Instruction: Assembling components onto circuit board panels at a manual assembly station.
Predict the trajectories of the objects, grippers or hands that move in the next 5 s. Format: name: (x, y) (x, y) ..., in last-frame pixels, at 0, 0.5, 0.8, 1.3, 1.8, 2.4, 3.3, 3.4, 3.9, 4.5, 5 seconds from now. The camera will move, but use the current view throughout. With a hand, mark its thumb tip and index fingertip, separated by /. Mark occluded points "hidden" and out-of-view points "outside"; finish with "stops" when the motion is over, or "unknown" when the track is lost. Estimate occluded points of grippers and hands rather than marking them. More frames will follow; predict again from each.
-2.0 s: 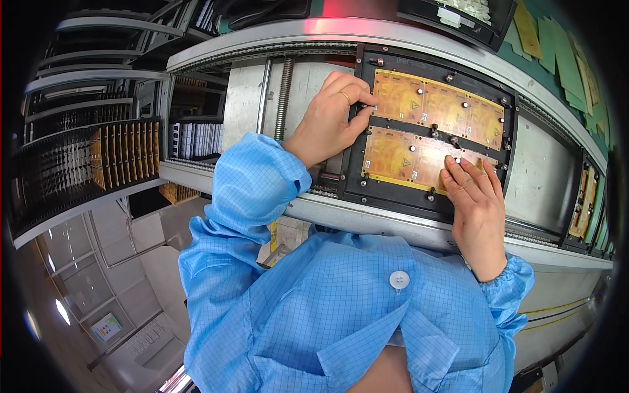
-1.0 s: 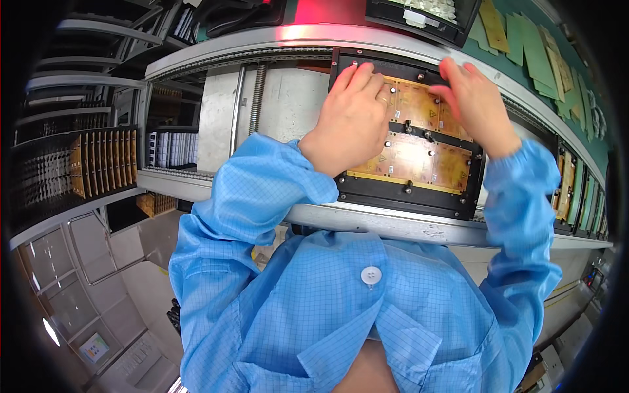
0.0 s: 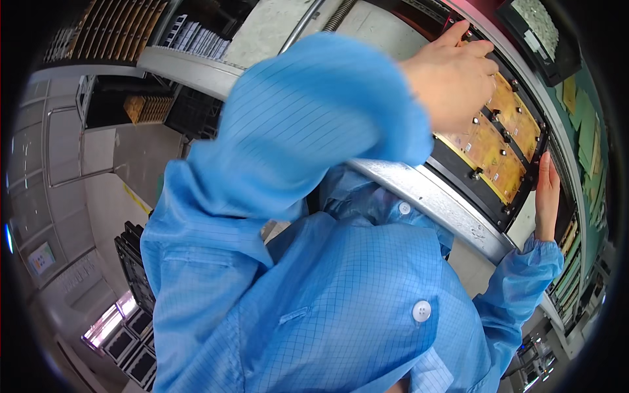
handful of small white connectors: hidden hidden hidden hidden hidden hidden (542, 49) (522, 98) (500, 163) stops
left hand: (466, 101)/(482, 84) (344, 211)/(355, 187) (346, 205)/(358, 186) (471, 154)/(493, 101) (464, 158)/(483, 101) (467, 145)/(491, 103) (338, 71)/(353, 54) (354, 70)/(369, 53) (464, 161)/(474, 143) (465, 155)/(469, 141) (460, 142)/(462, 128)
right hand: (546, 154)/(543, 149) (549, 153)/(550, 140) (536, 143)/(540, 136) (533, 158)/(538, 156) (542, 140)/(548, 140) (553, 46)/(557, 49) (540, 60)/(535, 53) (517, 102)/(511, 91) (509, 161)/(503, 144) (516, 173)/(514, 155) (555, 54)/(550, 49)

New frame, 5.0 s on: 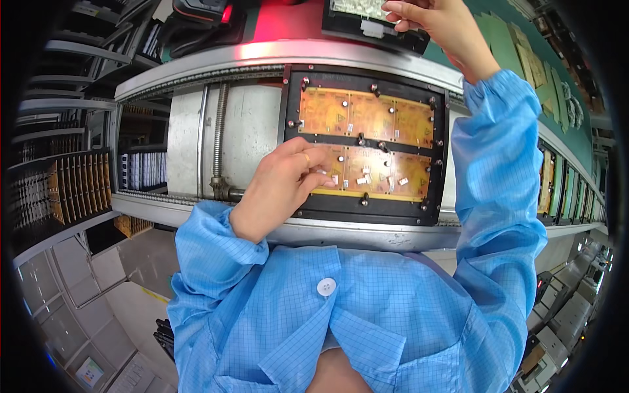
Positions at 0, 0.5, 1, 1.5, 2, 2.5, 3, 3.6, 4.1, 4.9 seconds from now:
left hand: (326, 181)/(321, 169) (283, 128)/(284, 122) (293, 107)/(295, 101) (252, 100)/(256, 93) (314, 100)/(315, 91) (322, 103)/(322, 97) (355, 125)/(356, 106) (381, 133)/(380, 127) (353, 102)/(353, 99) (362, 98)/(362, 97)
right hand: (390, 9)/(386, 7) (363, 109)/(357, 107) (397, 17)/(394, 19) (426, 80)/(413, 82) (464, 106)/(454, 97) (469, 106)/(454, 99) (440, 115)/(430, 104) (423, 113)/(420, 106) stops

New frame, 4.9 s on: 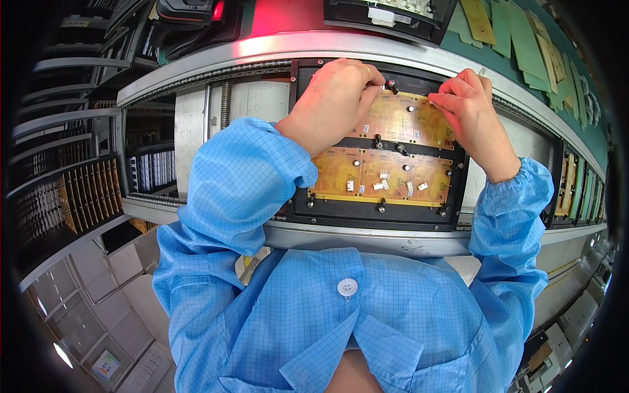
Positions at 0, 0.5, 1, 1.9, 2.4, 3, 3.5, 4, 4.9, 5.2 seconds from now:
handful of small white connectors: (385, 184) (385, 184) (385, 184) (385, 184) (385, 184) (385, 184) (385, 184) (399, 193) hidden hidden
left hand: (375, 87)/(375, 85) (385, 97)/(386, 91) (383, 103)/(395, 90) (385, 179)/(394, 174) (391, 160)/(393, 155) (348, 149)/(349, 145) (350, 148)/(351, 142) (359, 153)/(365, 143) (364, 157)/(369, 145) (359, 162)/(372, 148)
right hand: (444, 108)/(437, 97) (437, 181)/(434, 165) (456, 173)/(455, 165) (451, 169)/(441, 153) (435, 190)/(431, 179) (418, 161)/(415, 153) (418, 178)/(419, 166) (404, 195)/(404, 186) (412, 24)/(409, 14) outside

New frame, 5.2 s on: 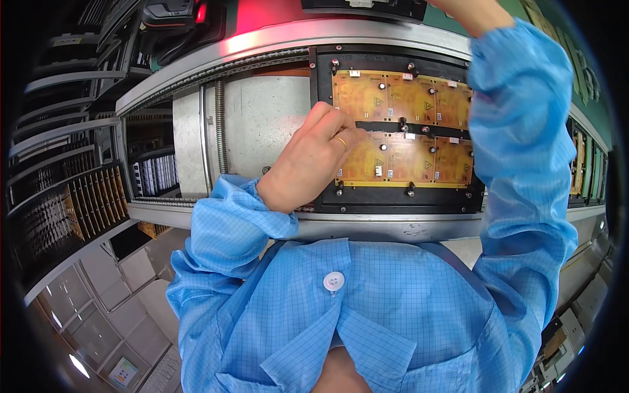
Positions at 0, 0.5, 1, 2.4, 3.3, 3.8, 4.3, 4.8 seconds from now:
olive-yellow rectangular strip: (470, 4) (470, 4) (470, 4) (452, 125) stops
wide green rectangular sheet: hidden (513, 9) (509, 7) (517, 17) outside outside outside outside
left hand: (351, 150)/(363, 134) (343, 156)/(364, 132) (376, 177)/(388, 167) (311, 135)/(321, 121) (306, 138)/(328, 118) (305, 141)/(327, 122) (313, 145)/(332, 125) (305, 145)/(328, 127)
right hand: outside (501, 25)/(511, 19) (502, 23)/(508, 18) (444, 157)/(460, 133) (470, 16)/(504, 19) outside outside outside

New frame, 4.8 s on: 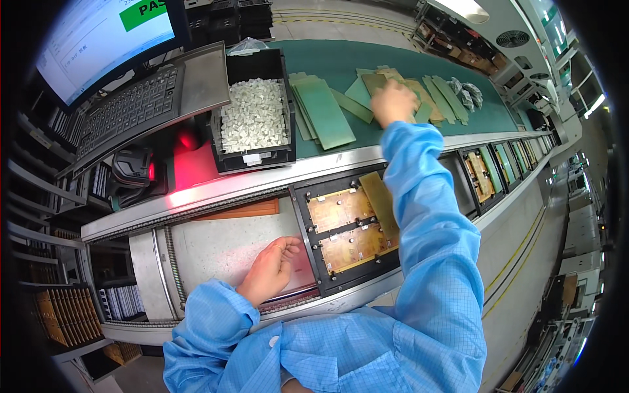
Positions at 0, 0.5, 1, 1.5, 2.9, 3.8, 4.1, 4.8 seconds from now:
black carrier tray loaded with two circuit boards: (356, 224) (356, 224) (356, 224) (356, 224) (373, 217) (422, 195) stops
worn tan rectangular strip: (426, 100) (426, 100) (426, 100) (429, 106) (360, 213) (414, 198) stops
left hand: (282, 262)/(295, 243) (285, 261)/(299, 243) (281, 260)/(297, 244) (288, 268)/(304, 243) (315, 264)/(334, 228) (321, 242)/(334, 202) outside/(100, 384) outside
right hand: (378, 92)/(392, 89) (424, 126)/(427, 130) (398, 103)/(400, 94) (430, 122)/(436, 118) (386, 240)/(385, 224) (331, 262)/(323, 246) (274, 288)/(258, 280) (272, 273)/(259, 270)

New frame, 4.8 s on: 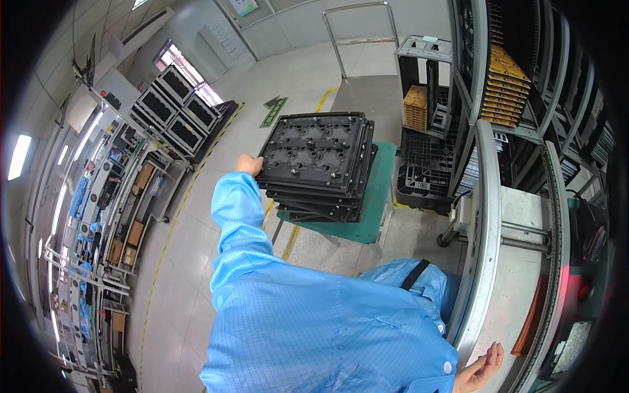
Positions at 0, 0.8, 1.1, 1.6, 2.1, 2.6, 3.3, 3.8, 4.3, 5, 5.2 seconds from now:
empty black carrier tray: (313, 152) (562, 158) (572, 265) (530, 312) (534, 301) (543, 299) stops
orange circuit board panel half: hidden hidden hidden hidden hidden (505, 58) (554, 281) (563, 287) (540, 289) (588, 282) (557, 185)
orange circuit board panel half: hidden hidden hidden hidden hidden (517, 69) (557, 312) (563, 319) (540, 328) hidden (581, 301)
left hand: (260, 157)/(253, 165) (538, 85)/(532, 79) (523, 214)/(529, 208) (499, 270)/(498, 266) (522, 255)/(517, 248) (493, 76)/(490, 72) (513, 282)/(545, 269) (533, 241)/(544, 224) (535, 313)/(550, 291) (577, 277)/(577, 270) (562, 221)/(563, 200)
right hand: (487, 354)/(495, 344) (506, 296)/(515, 279) (512, 337)/(525, 335) (486, 370)/(500, 370) (493, 370)/(503, 369) (507, 370)/(514, 372) (551, 318)/(556, 306) (552, 318)/(563, 312) (539, 331)/(548, 343) unknown

